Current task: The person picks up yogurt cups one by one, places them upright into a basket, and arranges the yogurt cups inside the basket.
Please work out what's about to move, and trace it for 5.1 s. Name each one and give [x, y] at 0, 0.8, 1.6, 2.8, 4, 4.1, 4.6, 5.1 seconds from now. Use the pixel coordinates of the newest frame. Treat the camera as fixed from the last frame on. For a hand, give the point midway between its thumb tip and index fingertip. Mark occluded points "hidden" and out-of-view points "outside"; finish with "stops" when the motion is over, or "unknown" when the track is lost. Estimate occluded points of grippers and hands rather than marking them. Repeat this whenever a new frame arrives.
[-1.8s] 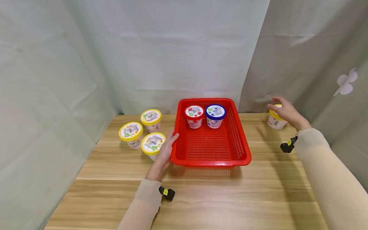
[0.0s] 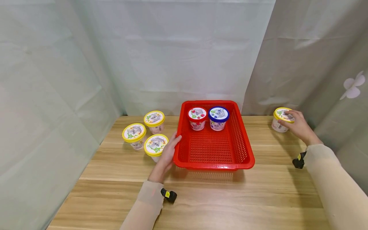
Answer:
yellow-lidded yogurt cup: [283, 119] [282, 119] [282, 118] [271, 108] [258, 100] [256, 100] [251, 97] [239, 96]
right hand: [277, 116] [277, 115] [277, 114] [266, 104] [252, 98] [250, 97] [243, 95] [233, 94]

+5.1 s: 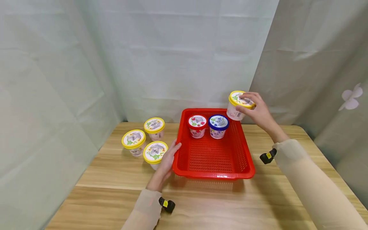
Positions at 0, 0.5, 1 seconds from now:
yellow-lidded yogurt cup: [239, 105] [226, 105] [219, 109]
right hand: [233, 103] [219, 103] [211, 106]

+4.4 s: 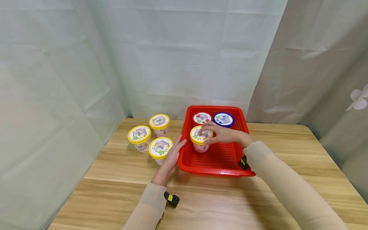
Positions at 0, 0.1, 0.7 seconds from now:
right hand: [196, 139] [197, 137] [201, 130]

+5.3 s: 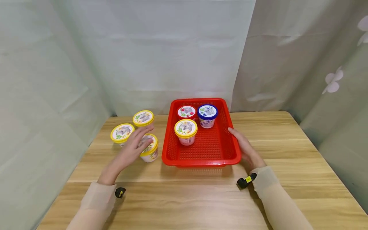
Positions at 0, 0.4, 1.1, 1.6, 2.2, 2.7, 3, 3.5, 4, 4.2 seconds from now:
yellow-lidded yogurt cup: [147, 148] [147, 148] [147, 147] [146, 147] [146, 137] [154, 126] [154, 122] [163, 116] [169, 114] [173, 113]
left hand: [147, 135] [144, 144] [144, 148] [144, 147] [142, 136] [150, 124] [150, 121] [158, 115] [164, 111] [168, 110]

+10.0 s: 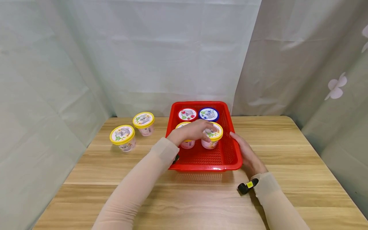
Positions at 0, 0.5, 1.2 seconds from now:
left hand: [209, 137] [208, 136] [197, 115]

